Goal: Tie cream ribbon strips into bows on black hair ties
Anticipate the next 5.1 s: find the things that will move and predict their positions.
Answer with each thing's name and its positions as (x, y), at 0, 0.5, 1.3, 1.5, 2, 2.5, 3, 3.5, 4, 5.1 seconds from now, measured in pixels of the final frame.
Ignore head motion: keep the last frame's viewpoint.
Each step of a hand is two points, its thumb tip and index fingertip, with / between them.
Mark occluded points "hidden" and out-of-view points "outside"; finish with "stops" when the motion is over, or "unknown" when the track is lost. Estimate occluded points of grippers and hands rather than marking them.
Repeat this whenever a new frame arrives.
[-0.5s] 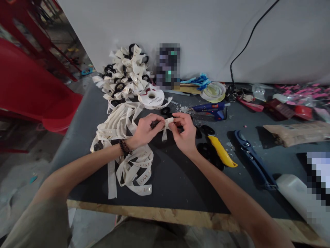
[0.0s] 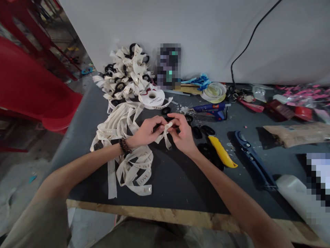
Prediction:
cream ribbon bow on black hair tie: (166, 130) (166, 125) (169, 122) (169, 123) (166, 122) (165, 119) (160, 115) (160, 116) (162, 117) (168, 120)
left hand: (168, 124)/(164, 130) (168, 121)/(164, 124) (167, 120)/(164, 116) (166, 118)/(163, 116) (159, 112)/(158, 106) (166, 119)/(160, 108) (159, 113)/(156, 114) (161, 114)/(158, 117) (165, 116)/(159, 119) (163, 114)/(161, 118)
right hand: (164, 126)/(165, 116) (165, 123)/(170, 113) (168, 122)/(177, 110) (166, 123)/(174, 111) (164, 124)/(169, 117) (177, 117)/(176, 114) (153, 92)/(162, 90) (157, 90)/(163, 87) (155, 88)/(161, 81) (172, 121)/(177, 115)

